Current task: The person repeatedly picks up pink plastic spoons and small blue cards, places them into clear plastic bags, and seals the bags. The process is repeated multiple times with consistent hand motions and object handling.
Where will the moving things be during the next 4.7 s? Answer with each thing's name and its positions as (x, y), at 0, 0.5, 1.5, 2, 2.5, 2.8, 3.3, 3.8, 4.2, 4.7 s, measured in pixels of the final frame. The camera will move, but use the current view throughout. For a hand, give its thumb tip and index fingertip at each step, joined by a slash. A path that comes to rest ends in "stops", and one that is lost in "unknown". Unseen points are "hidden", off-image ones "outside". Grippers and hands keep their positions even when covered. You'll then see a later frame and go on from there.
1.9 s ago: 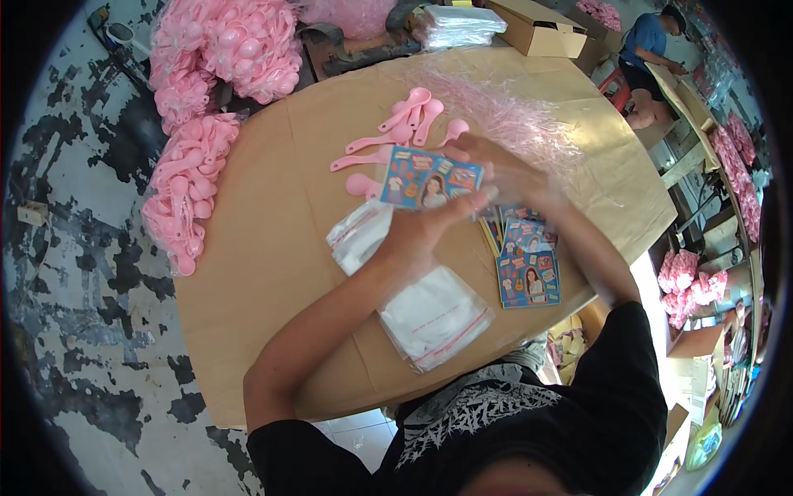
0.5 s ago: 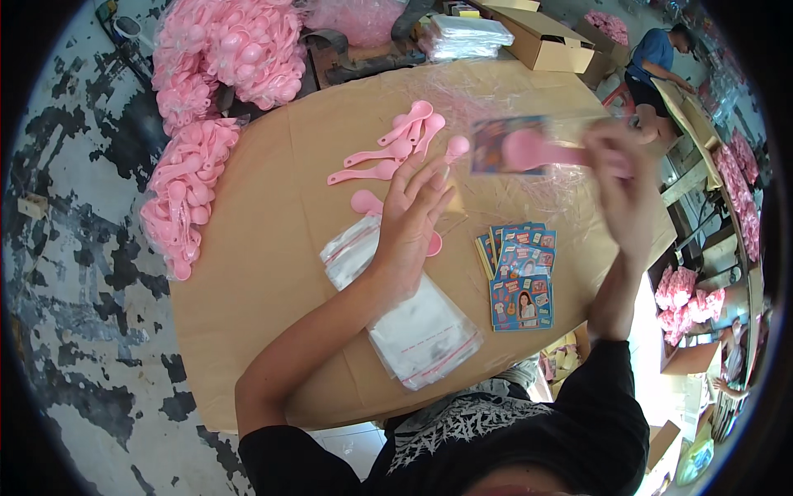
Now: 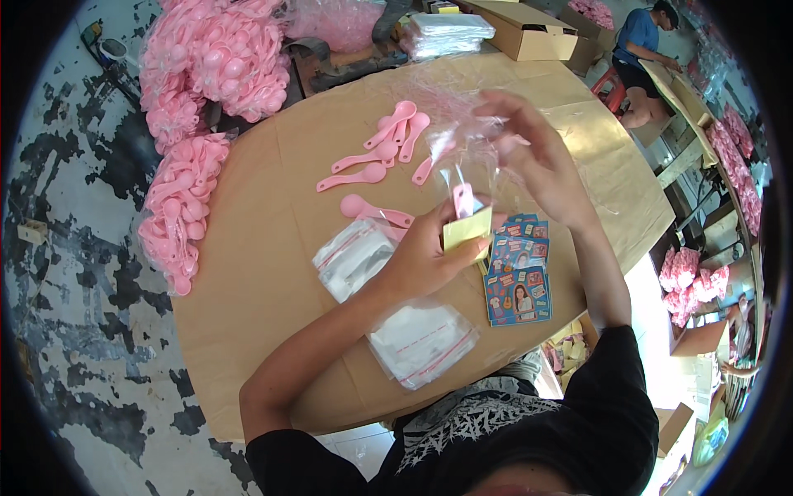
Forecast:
blue picture card with yellow back: (467, 232) (458, 263) (457, 261) (453, 244) (450, 236) (459, 230) (466, 240) (474, 235) (509, 205) (572, 392)
pink plastic spoon: (463, 208) (452, 230) (444, 225) (444, 207) (445, 200) (450, 192) (460, 199) (462, 199) (499, 154) hidden
clear plastic bag: (466, 198) (457, 239) (452, 235) (448, 214) (449, 215) (458, 217) (466, 229) (472, 225) (507, 194) (569, 393)
left hand: (484, 240)/(485, 201) (436, 191)/(446, 172) (432, 191)/(439, 174) (427, 183)/(449, 178) (422, 182)/(440, 175) (434, 184)/(445, 173) (437, 195)/(444, 198) (469, 217)/(437, 208) (466, 213)/(436, 165) (433, 183)/(432, 170)
right hand: (498, 126)/(487, 117) (466, 174)/(460, 156) (583, 181)/(581, 175) (521, 124)/(508, 114) (456, 198)/(445, 188) (462, 181)/(450, 175) (494, 200)/(484, 201) (503, 164)/(492, 159) (533, 171)/(510, 139) (598, 280)/(589, 260)

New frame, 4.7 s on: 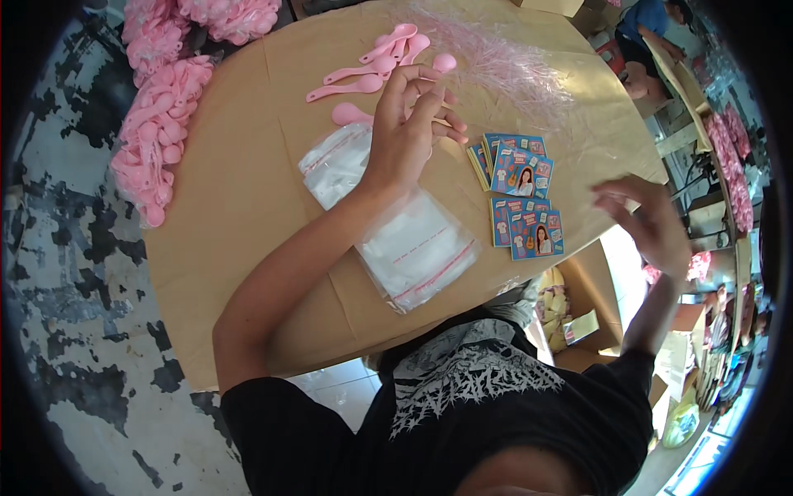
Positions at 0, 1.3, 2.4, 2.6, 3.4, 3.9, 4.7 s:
blue picture card with yellow back: (520, 174) (520, 174) (482, 121) (479, 132) (465, 123) (450, 94) (426, 121)
clear plastic bag: hidden (497, 159) (429, 111) (426, 112) (423, 106) (442, 90) (443, 122)
left hand: (445, 88)/(443, 77) (504, 115)/(517, 130) (443, 86)/(459, 91) (448, 91)/(462, 93) (431, 96)/(443, 86) (461, 100)/(467, 102) (476, 111)/(471, 82)
right hand: (607, 211)/(599, 188) (528, 145)/(517, 141) (494, 133)/(480, 130) (488, 142)/(477, 138) (499, 130)/(490, 120) (479, 109)/(471, 114) (473, 122)/(462, 132)

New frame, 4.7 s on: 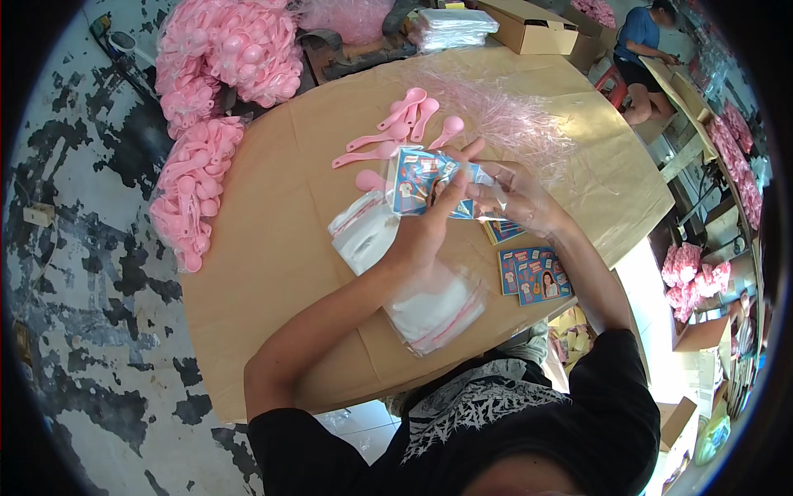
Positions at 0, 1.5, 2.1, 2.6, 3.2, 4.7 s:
blue picture card with yellow back: (432, 185) (403, 176) (389, 178) (391, 178) (392, 174) (459, 149)
pink plastic spoon: (377, 182) (538, 170) (522, 168) (533, 175) (506, 171) (524, 122)
clear plastic bag: (446, 186) (433, 173) (419, 175) (426, 176) (424, 172) (487, 134)
left hand: (472, 175)/(468, 146) (453, 166)/(444, 137) (453, 165)/(445, 132) (466, 179)/(448, 136) (442, 162)/(450, 134) (438, 155)/(452, 145)
right hand: (472, 183)/(464, 192) (548, 184)/(537, 168) (539, 173)/(528, 177) (550, 168)/(537, 179) (531, 164)/(515, 175) (546, 111)/(545, 110)

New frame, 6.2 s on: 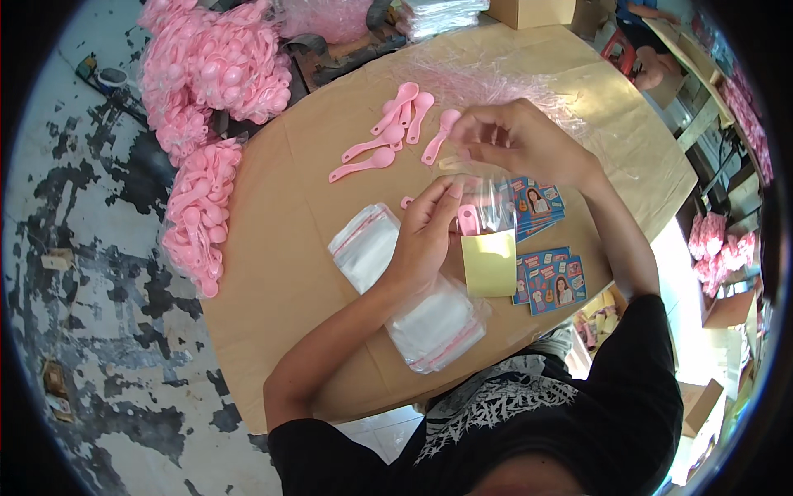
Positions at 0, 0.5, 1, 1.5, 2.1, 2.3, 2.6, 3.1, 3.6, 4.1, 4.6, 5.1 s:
blue picture card with yellow back: (489, 263) (485, 267) (482, 259) (478, 241) (468, 216) (467, 218) (465, 216) (475, 219) (490, 229) (499, 222) (540, 211) hidden
pink plastic spoon: (470, 228) (465, 230) (459, 221) (456, 204) (443, 177) (442, 179) (436, 178) (442, 185) (458, 193) (463, 190) (501, 171) hidden
clear plastic bag: (487, 236) (481, 245) (476, 234) (472, 211) (462, 198) (463, 202) (461, 202) (470, 211) (487, 220) (492, 214) (534, 201) hidden
left hand: (458, 185)/(480, 183) (459, 188)/(472, 173) (446, 181)/(454, 162) (442, 179)/(460, 175) (424, 171)/(443, 160) (421, 170)/(443, 161) (420, 168)/(439, 160) (429, 179)/(440, 161) (442, 190)/(456, 184) (481, 209)/(457, 194) (465, 189)/(448, 163) (421, 168)/(436, 159)
right hand: (467, 145)/(456, 131) (464, 177)/(464, 164) (577, 66)/(561, 70) (527, 85)/(508, 74) (463, 177)/(448, 161) (462, 178)/(446, 164) (463, 167)/(452, 163) (482, 167)/(461, 159) (501, 176)/(499, 180) (504, 161)/(501, 170) (531, 186)/(511, 155) (523, 254)/(516, 236)

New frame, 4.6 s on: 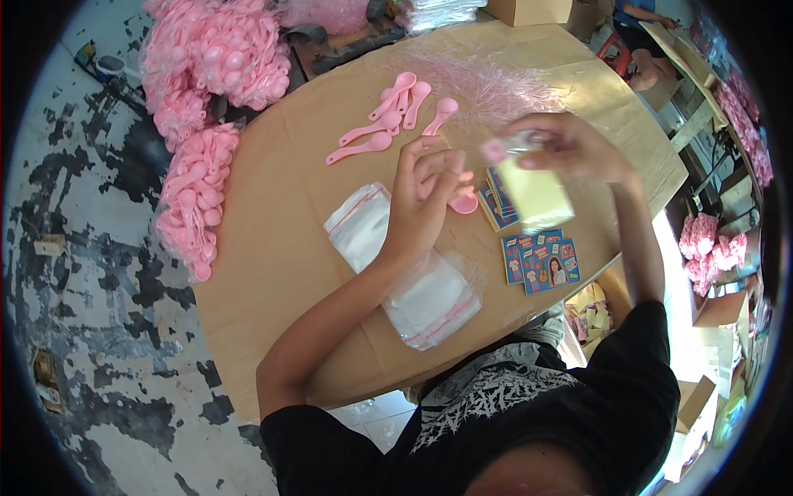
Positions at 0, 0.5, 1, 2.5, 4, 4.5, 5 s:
blue picture card with yellow back: (508, 192) (508, 192) (508, 192) (508, 192) (457, 175) (424, 165) (408, 179)
clear plastic bag: hidden hidden (442, 271) (462, 204) (365, 157) (406, 152) (428, 178)
left hand: (462, 168)/(445, 144) (420, 145)/(435, 139) (397, 151)/(423, 132) (409, 303)/(421, 293) (422, 149)/(430, 138) (449, 167)/(446, 144) (461, 186)/(446, 141)
right hand: (526, 167)/(506, 139) (518, 231)/(511, 215) (458, 249)/(462, 247) (454, 200)/(453, 202) (469, 172)/(462, 169) (456, 178)/(445, 178) (453, 179)/(445, 179)

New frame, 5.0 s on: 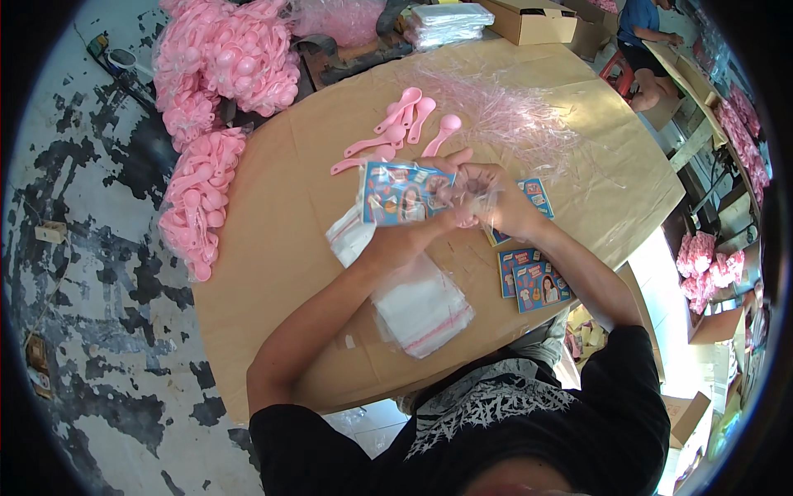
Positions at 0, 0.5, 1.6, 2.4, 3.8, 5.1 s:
blue picture card with yellow back: (408, 193) (370, 180) (371, 180) (381, 182) (467, 239) (468, 231)
pink plastic spoon: (442, 214) (442, 214) (452, 150) (437, 170) (448, 198) (451, 193)
clear plastic bag: (428, 193) (397, 177) (400, 174) (411, 181) (462, 216) (463, 203)
left hand: (458, 202)/(446, 158) (412, 162)/(399, 140) (419, 170)/(402, 143) (441, 187)/(419, 151) (430, 178)/(443, 166) (435, 179)/(445, 171)
right hand: (451, 195)/(443, 195) (469, 167)/(467, 169) (493, 126)/(469, 144) (472, 163)/(467, 161) (457, 151)/(452, 141) (523, 93)/(511, 82)

